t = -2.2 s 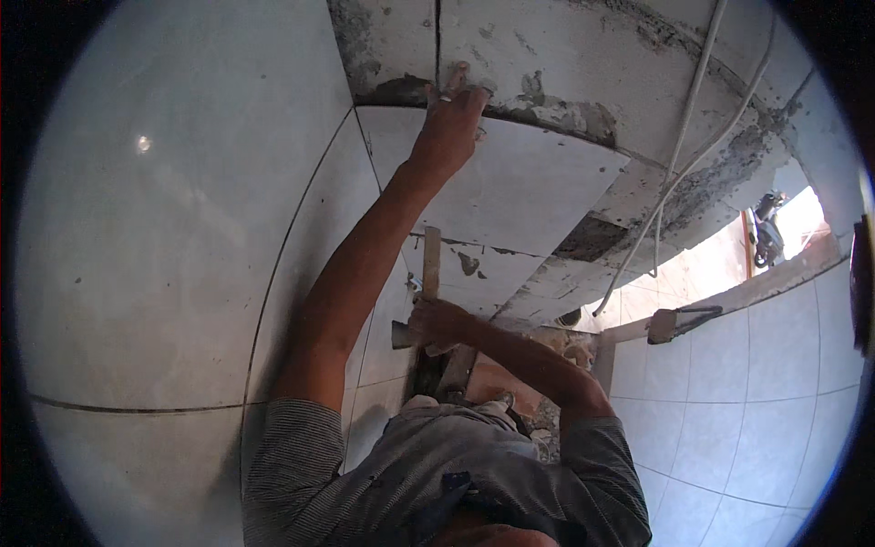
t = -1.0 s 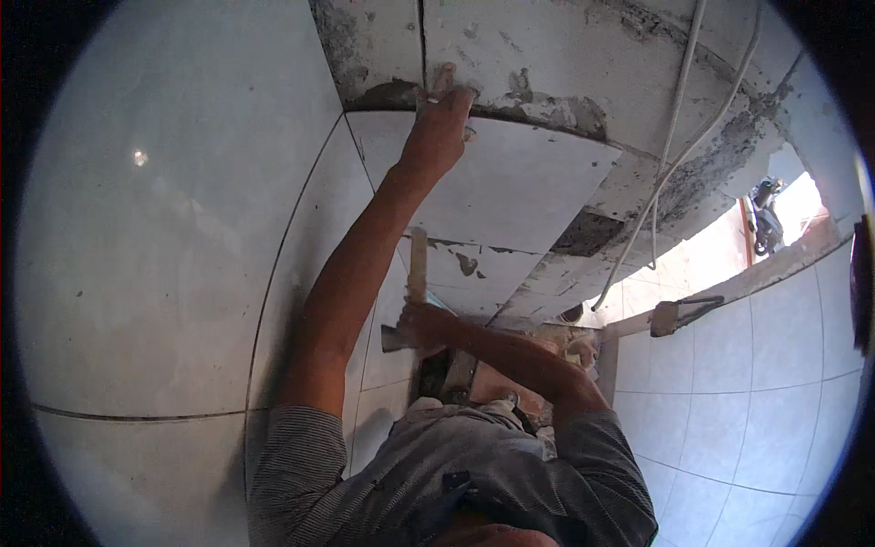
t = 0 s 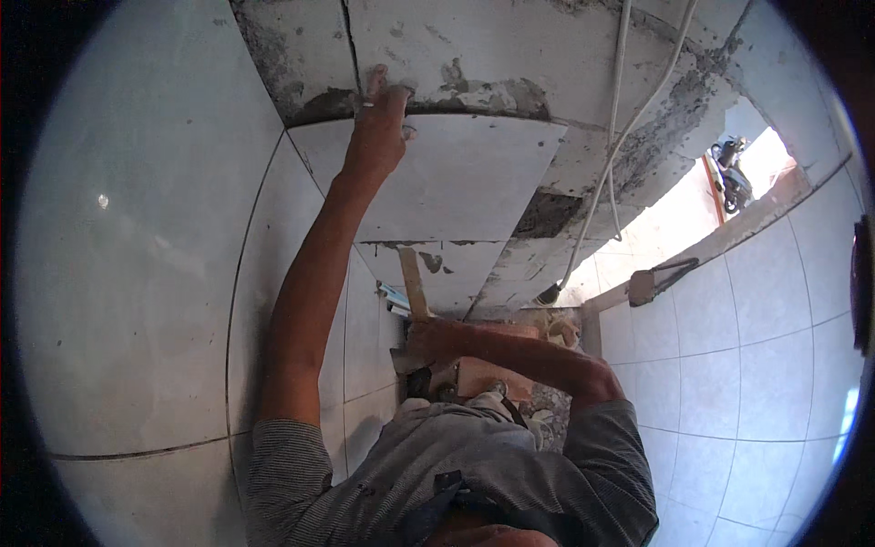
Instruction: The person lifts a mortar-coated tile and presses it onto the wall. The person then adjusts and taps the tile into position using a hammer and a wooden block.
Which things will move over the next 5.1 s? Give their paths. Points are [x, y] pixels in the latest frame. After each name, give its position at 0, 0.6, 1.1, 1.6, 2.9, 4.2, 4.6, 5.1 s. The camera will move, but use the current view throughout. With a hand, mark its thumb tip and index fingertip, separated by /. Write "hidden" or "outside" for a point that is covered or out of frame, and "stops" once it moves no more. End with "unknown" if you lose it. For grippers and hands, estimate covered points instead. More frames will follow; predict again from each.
hammer with wooden handle: [417, 306] [413, 305] [410, 309] [402, 301] [404, 305] [394, 305] [417, 305] [525, 389]
right hand: [431, 354]/[417, 345] [421, 350]/[414, 346] [423, 351]/[416, 348] [414, 355]/[402, 344] [418, 355]/[403, 342] [421, 344]/[406, 335] [426, 366]/[411, 348] [517, 403]/[528, 385]

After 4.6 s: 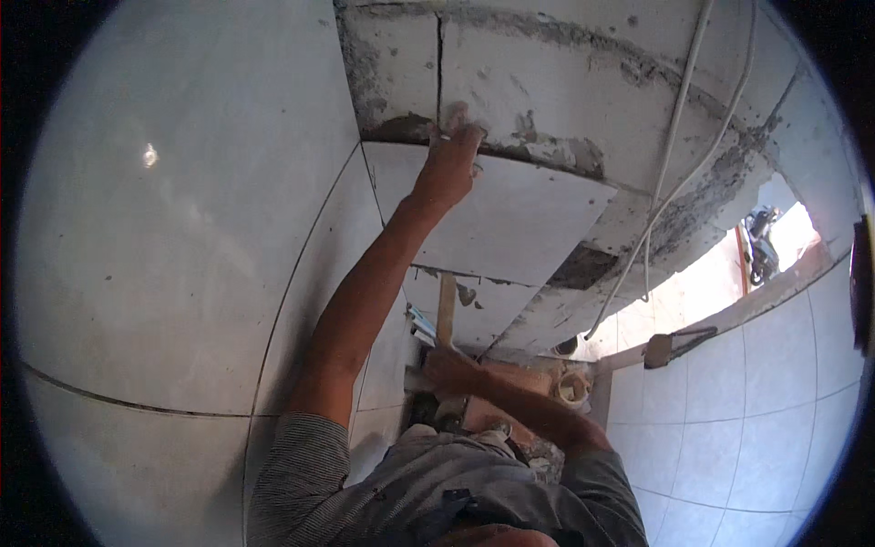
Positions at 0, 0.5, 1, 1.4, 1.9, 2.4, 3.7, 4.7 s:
hammer with wooden handle: [444, 332] [532, 431] [536, 461] [547, 463] [538, 456] [551, 432] [575, 395] [560, 382]
left hand: [471, 162]/[473, 132] [483, 168]/[472, 122] [472, 148]/[440, 105] [461, 144]/[429, 108] [466, 150]/[433, 116] [474, 153]/[451, 117] [411, 333]/[412, 330] [476, 243]/[452, 205]
right hand: [442, 392]/[431, 372] [521, 442]/[535, 427] [530, 464]/[541, 457] [539, 464]/[552, 454] [535, 453]/[535, 447] [543, 431]/[549, 424] [568, 394]/[569, 386] [549, 385]/[552, 377]

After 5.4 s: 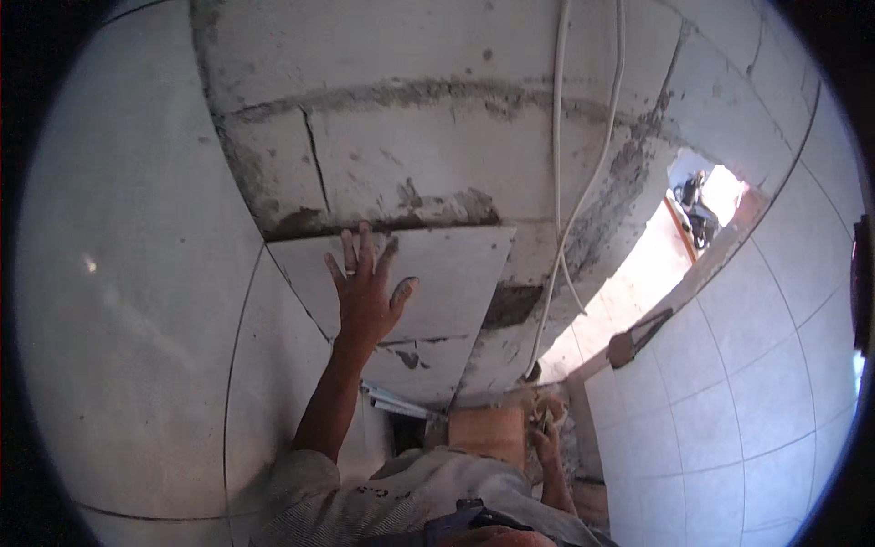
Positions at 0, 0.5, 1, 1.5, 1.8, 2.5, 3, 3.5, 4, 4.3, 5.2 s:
hammer with wooden handle: [547, 427] [556, 439] [521, 479] [497, 462] [478, 445] [446, 414] [394, 408] [394, 407] [395, 399] [396, 398] [397, 420]
left hand: [410, 282]/[394, 239] [401, 243]/[373, 195] [406, 131]/[382, 83] [347, 101]/[314, 62] [387, 103]/[360, 65] [358, 116]/[338, 67] [322, 228]/[319, 171] [296, 222]/[273, 194] [290, 212]/[269, 179] [291, 208]/[274, 174] [335, 209]/[306, 189]
right hand: [533, 432]/[535, 422] [557, 431]/[548, 431] [516, 481]/[522, 490] [492, 469]/[497, 461] [478, 453]/[475, 449] [453, 461]/[449, 448] [415, 463]/[406, 456] [406, 453]/[397, 443] [408, 450]/[402, 441] [405, 452]/[399, 444] [410, 469]/[400, 463]

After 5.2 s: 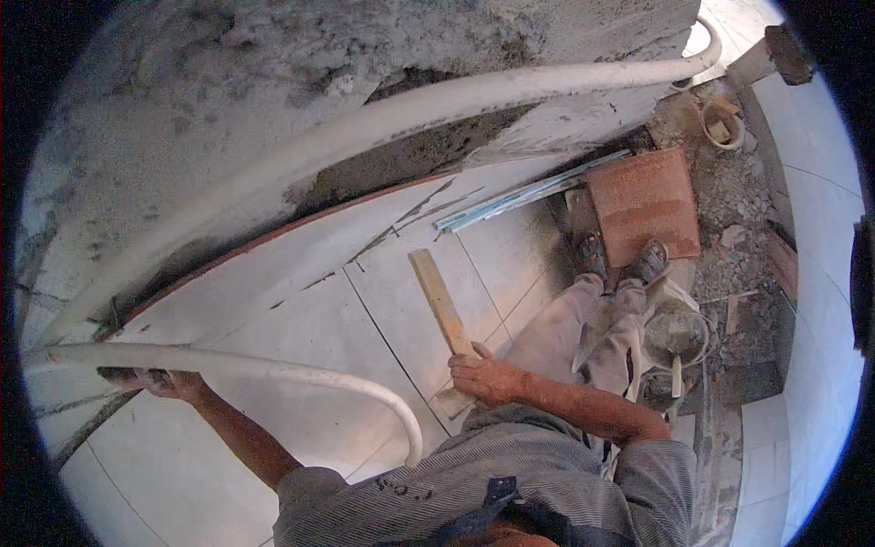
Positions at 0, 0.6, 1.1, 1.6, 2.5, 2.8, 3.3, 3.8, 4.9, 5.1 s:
hammer with wooden handle: [447, 321] [425, 339] [414, 308] [408, 313] [407, 314] [411, 311] [467, 298] [664, 316] [448, 293] [433, 318]
left hand: [160, 352]/[150, 354] [168, 366]/[159, 364] [162, 353]/[145, 350] [161, 353]/[154, 351] [164, 353]/[148, 354] [166, 351]/[154, 356] [183, 335]/[162, 321] [375, 274]/[376, 259] [365, 243]/[374, 230] [363, 234]/[376, 218]
right hand: [468, 390]/[459, 383] [458, 398]/[447, 393] [447, 380]/[432, 375] [441, 386]/[433, 378] [436, 382]/[423, 376] [436, 378]/[415, 375] [491, 366]/[482, 357] [626, 371]/[635, 344] [498, 359]/[469, 340] [476, 374]/[447, 350]

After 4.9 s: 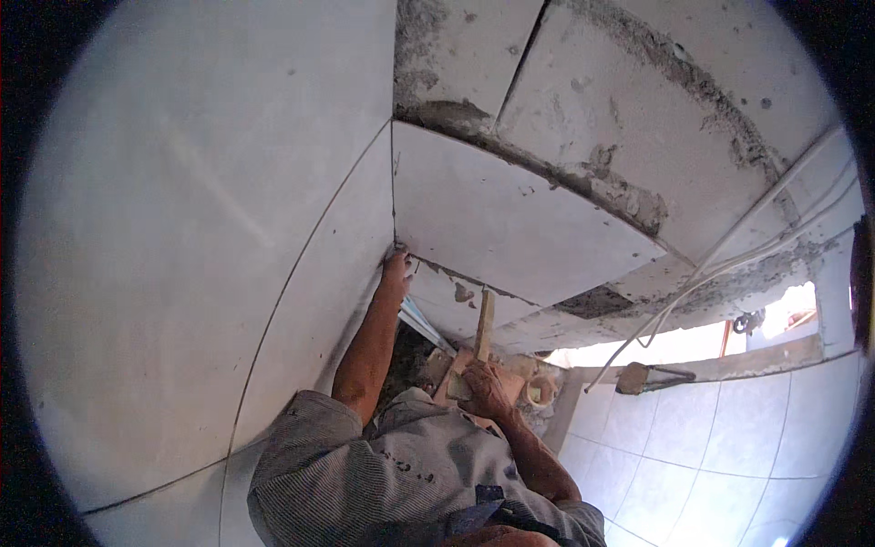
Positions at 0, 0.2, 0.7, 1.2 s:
hammer with wooden handle: [483, 342] [495, 347] [526, 394] [501, 496]
right hand: [464, 401]/[465, 376] [474, 398]/[482, 370] [517, 396]/[513, 400] [505, 477]/[499, 484]

